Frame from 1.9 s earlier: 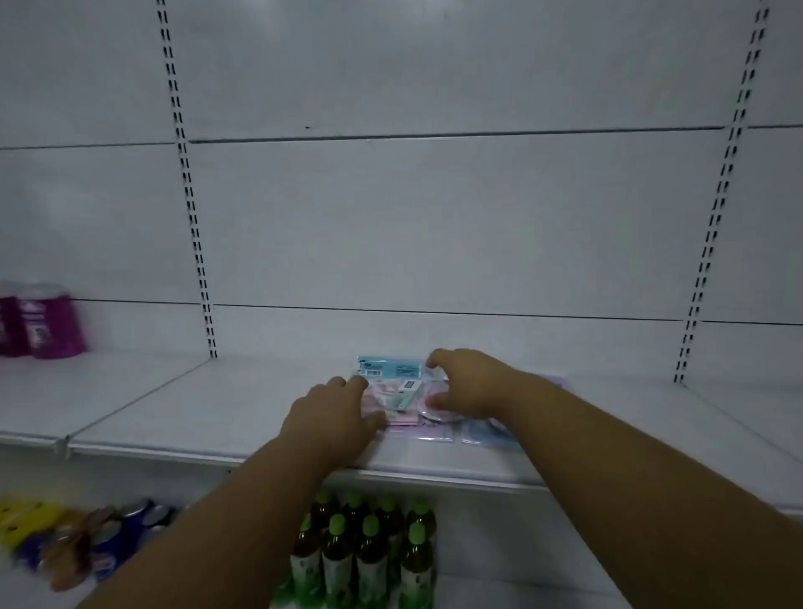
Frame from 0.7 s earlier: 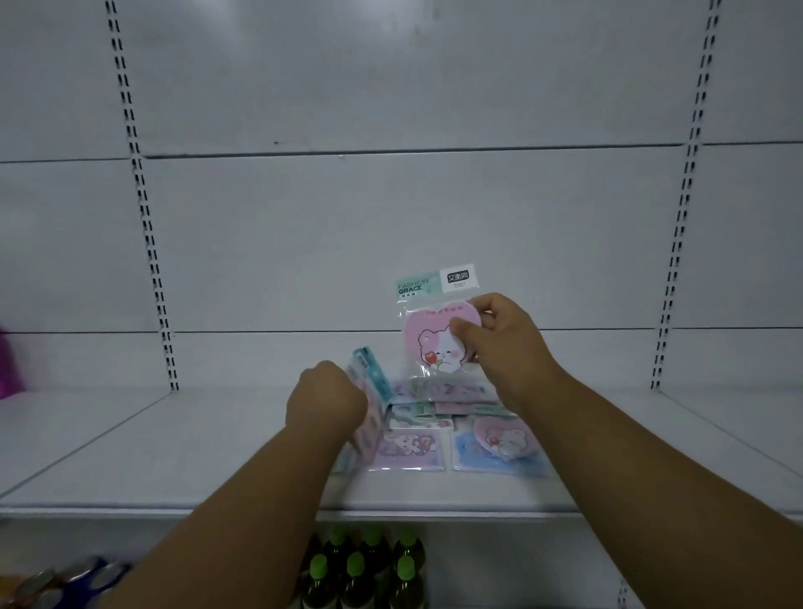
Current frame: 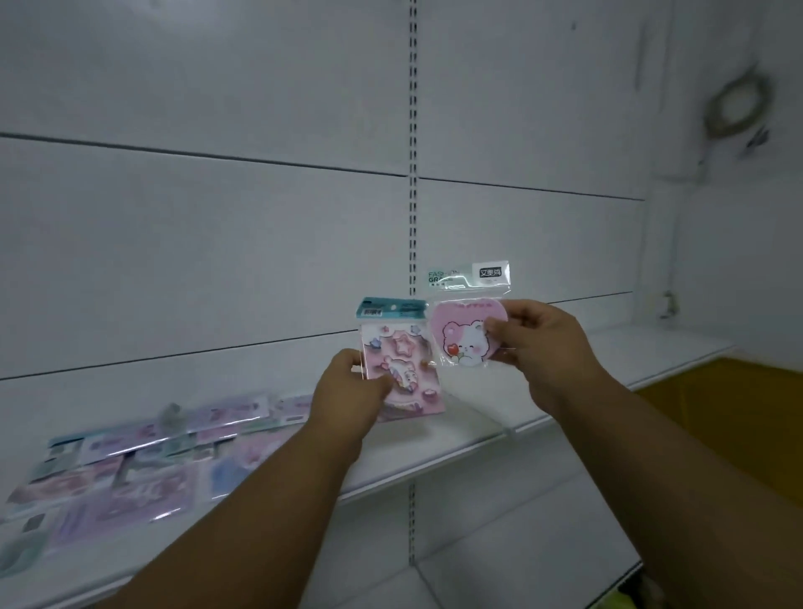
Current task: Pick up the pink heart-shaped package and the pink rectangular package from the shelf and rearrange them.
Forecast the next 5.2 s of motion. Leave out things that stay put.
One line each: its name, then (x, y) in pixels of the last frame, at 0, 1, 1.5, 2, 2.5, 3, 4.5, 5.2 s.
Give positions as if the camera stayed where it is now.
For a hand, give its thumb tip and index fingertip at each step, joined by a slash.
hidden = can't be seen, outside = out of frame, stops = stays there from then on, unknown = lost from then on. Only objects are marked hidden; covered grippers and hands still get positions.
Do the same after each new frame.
pink rectangular package with teal header: (401, 360) (500, 370) (490, 378) stops
pink heart-shaped bear package: (467, 326) (555, 313) (562, 322) (566, 351) (558, 362) stops
pink heart-shaped bear package: (257, 448) (257, 448) (257, 448) (257, 448) (257, 448) (257, 448) (162, 392) (146, 400)
purple rectangular cartoon package: (214, 416) (214, 416) (214, 416) (214, 416) (214, 416) (214, 416) (214, 416) (234, 379)
left hand: (390, 379)/(381, 364) (494, 371)/(488, 374) (502, 351)/(494, 350) (547, 335)/(547, 339) (527, 346)/(515, 345) (435, 376)/(415, 379) (154, 403)/(139, 397) (141, 407)/(128, 404)
right hand: (488, 325)/(485, 313) (567, 310)/(567, 306) (573, 320)/(573, 316) (579, 345)/(582, 347) (560, 335)/(557, 327) (479, 322)/(464, 302) (232, 400)/(232, 387) (248, 355)/(251, 359)

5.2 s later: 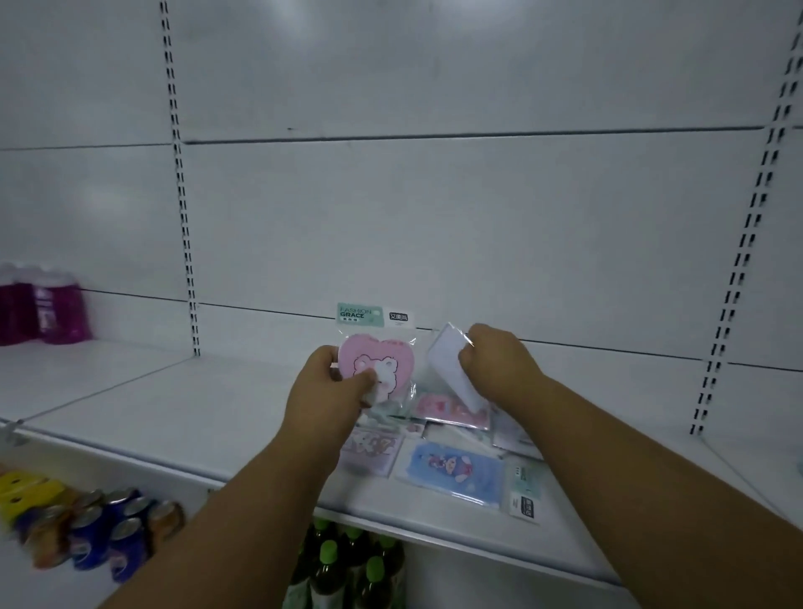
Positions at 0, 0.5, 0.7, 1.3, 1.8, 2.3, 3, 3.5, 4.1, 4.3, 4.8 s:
pink heart-shaped bear package: (376, 364) (599, 411) outside hidden outside outside hidden hidden outside stops
purple rectangular cartoon package: (454, 367) (688, 413) outside outside outside outside outside outside outside outside outside
left hand: (370, 369)/(362, 363) (577, 417)/(572, 395) outside outside outside outside outside outside outside outside (505, 494)/(469, 474)
right hand: (472, 347)/(474, 352) (732, 428)/(722, 430) outside unknown

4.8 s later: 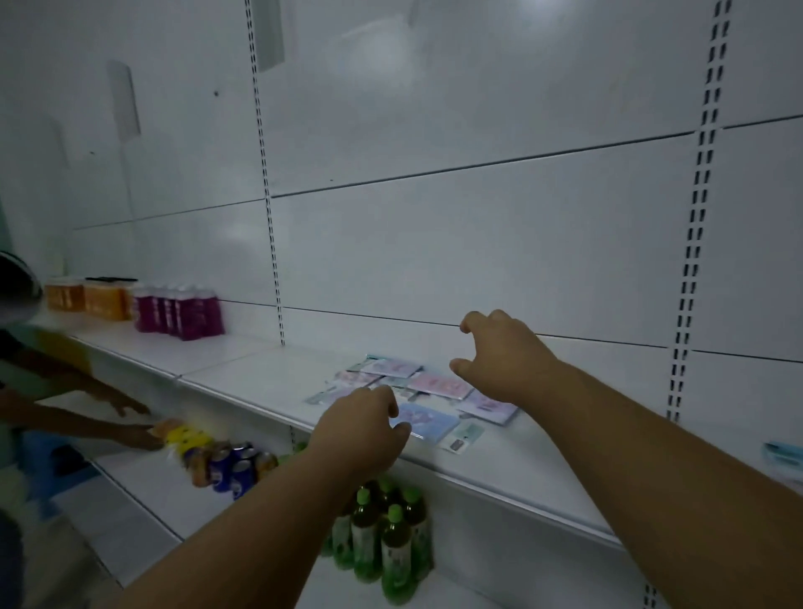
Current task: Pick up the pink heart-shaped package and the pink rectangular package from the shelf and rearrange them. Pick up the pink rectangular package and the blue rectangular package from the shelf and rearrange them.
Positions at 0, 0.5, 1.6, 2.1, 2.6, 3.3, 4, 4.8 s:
pink rectangular cartoon girl package: (438, 384) (438, 384) (425, 335) (456, 332) (651, 336) hidden outside outside
blue rectangular cartoon package: (429, 424) (429, 424) (429, 424) (429, 423) (537, 400) outside outside outside
left hand: (411, 418)/(397, 407) (394, 369)/(386, 364) (392, 380)/(392, 375) (418, 425)/(431, 398) (533, 393)/(531, 389) outside outside outside
right hand: (450, 359)/(464, 327) (419, 364)/(427, 344) (431, 330)/(442, 330) (462, 326)/(478, 329) (664, 335)/(693, 340) unknown

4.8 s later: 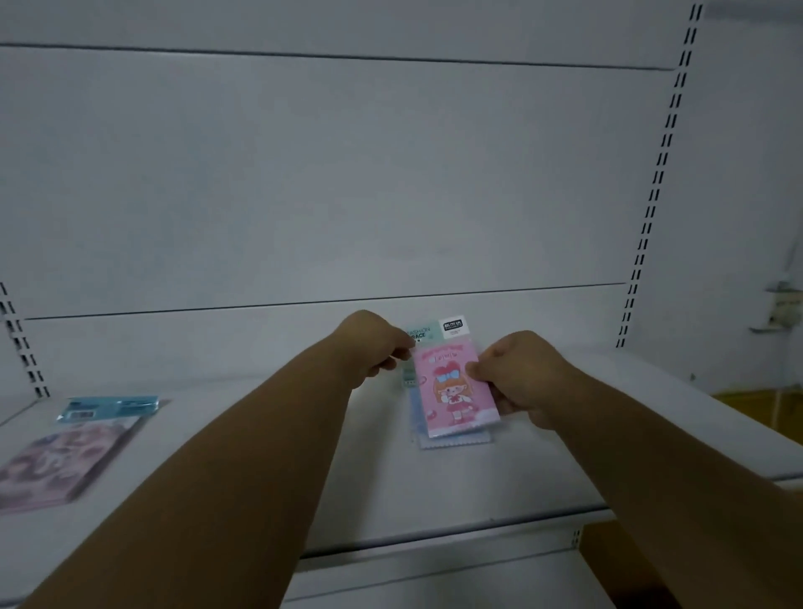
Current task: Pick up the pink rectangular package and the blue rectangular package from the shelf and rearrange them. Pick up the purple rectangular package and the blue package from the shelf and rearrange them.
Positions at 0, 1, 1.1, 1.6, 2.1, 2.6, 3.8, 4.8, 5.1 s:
pink rectangular cartoon girl package: (450, 380) (198, 445) (155, 455) stops
purple rectangular cartoon package: outside outside outside outside outside outside outside outside (35, 369)
blue mermaid package with teal header: outside outside outside outside outside outside outside (76, 451) (79, 443)
left hand: (408, 342)/(403, 352) outside outside outside outside outside outside outside outside
right hand: (465, 365)/(472, 375) outside outside outside outside outside outside outside (41, 374)/(55, 348)

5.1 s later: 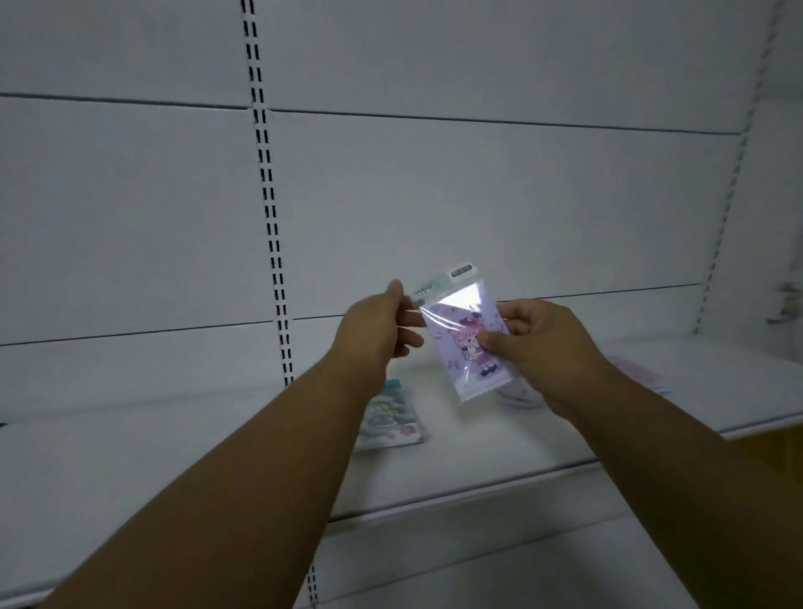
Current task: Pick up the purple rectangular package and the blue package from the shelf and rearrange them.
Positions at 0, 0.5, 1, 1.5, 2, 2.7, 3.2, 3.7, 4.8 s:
purple rectangular cartoon package: (465, 335) (646, 349) (623, 369) hidden hidden hidden hidden hidden hidden
left hand: (398, 291)/(419, 311) (588, 317)/(590, 323) (574, 352)/(569, 358) (513, 339)/(496, 334) outside outside outside outside outside
right hand: (478, 337)/(477, 321) (656, 344)/(669, 349) (628, 363)/(652, 358) (524, 302)/(521, 270) outside outside outside outside outside

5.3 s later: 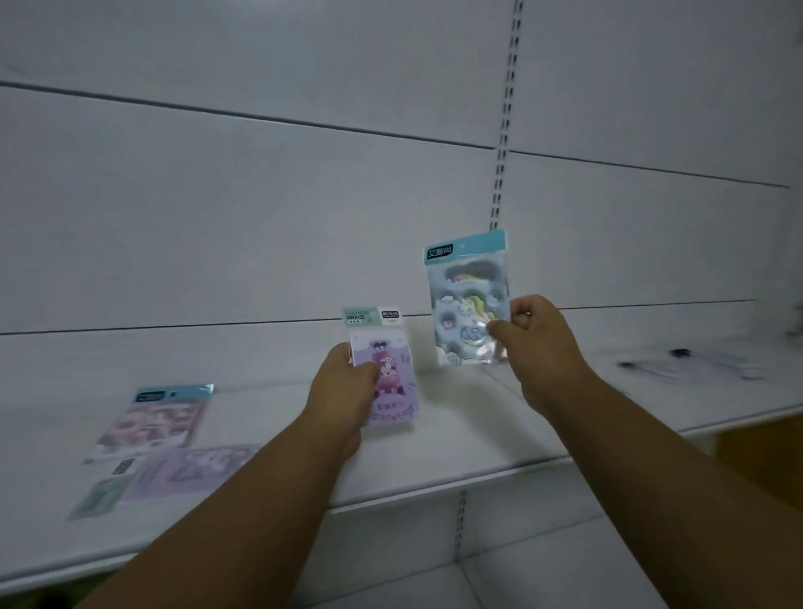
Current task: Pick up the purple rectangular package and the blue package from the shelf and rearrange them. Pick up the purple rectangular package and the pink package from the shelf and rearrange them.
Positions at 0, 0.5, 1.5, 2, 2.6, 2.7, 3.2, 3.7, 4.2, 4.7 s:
purple rectangular cartoon package: (384, 369) (646, 338) (563, 334) (559, 349) (727, 337) (753, 334) (734, 348) (773, 349) hidden hidden
blue mermaid package with teal header: (469, 299) (726, 300) (598, 344) (576, 385) (569, 376) (569, 376) (569, 376) (569, 376) (569, 376) hidden
left hand: (373, 369)/(380, 350) (640, 335)/(647, 321) (559, 335)/(549, 330) (543, 352)/(547, 341) (668, 316)/(673, 316) (695, 313)/(697, 315) (686, 332)/(668, 331) (680, 319)/(664, 314) (535, 433)/(510, 420) (216, 505)/(192, 493)
right hand: (489, 321)/(499, 313) (760, 316)/(757, 306) (632, 349)/(637, 345) (611, 384)/(637, 380) (744, 341)/(748, 354) (771, 336)/(771, 348) (742, 346)/(760, 353) (729, 298)/(723, 284) (540, 336)/(522, 300) (214, 381)/(215, 340)

